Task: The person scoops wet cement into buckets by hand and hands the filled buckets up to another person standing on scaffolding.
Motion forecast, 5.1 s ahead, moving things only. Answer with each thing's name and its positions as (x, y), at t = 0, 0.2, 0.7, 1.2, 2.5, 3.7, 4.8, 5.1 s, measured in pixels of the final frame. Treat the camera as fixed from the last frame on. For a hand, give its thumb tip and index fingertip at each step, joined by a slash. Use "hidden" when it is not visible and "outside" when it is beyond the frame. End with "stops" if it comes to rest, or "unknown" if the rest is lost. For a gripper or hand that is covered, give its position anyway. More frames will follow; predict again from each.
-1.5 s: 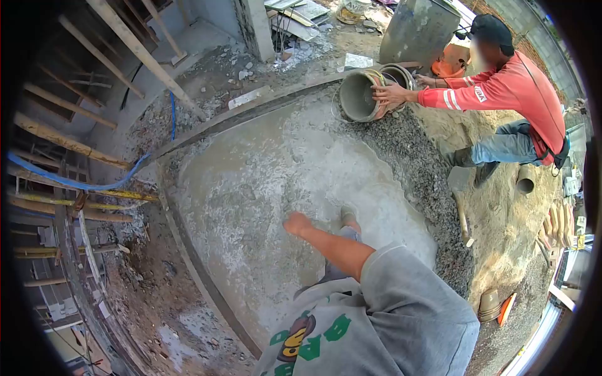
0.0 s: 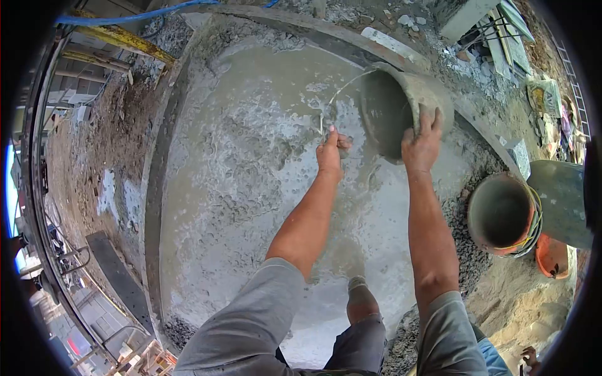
gray cement-coated bucket with pale wire handle: (403, 113) (289, 139) (169, 215) (130, 293) hidden hidden hidden hidden
orange bucket with yellow handle: (501, 212) (501, 212) (501, 212) (501, 212) (501, 212) (411, 143) (177, 274) (86, 318)
left hand: (334, 126)/(343, 142) (294, 146)/(295, 164) (210, 240)/(211, 253) (135, 296)/(142, 299) unknown
right hand: (415, 132)/(425, 107) (355, 136)/(374, 112) (233, 211)/(232, 186) (211, 282)/(214, 277) unknown

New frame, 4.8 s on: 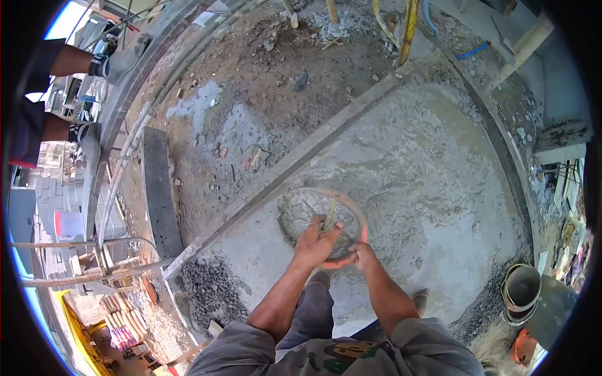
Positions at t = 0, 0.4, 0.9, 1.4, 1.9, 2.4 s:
orange bucket with yellow handle: (323, 227) (192, 229) (60, 189) hidden hidden hidden
gray bucket with thin wire handle: hidden hidden hidden (511, 359) (528, 337) (544, 296)
left hand: (335, 226)/(325, 224) (62, 244)/(72, 228) unknown
right hand: (351, 245)/(348, 246) (227, 253)/(233, 254) (42, 209)/(54, 196) (421, 267)/(421, 260) (518, 343)/(523, 344) (526, 322)/(526, 318)

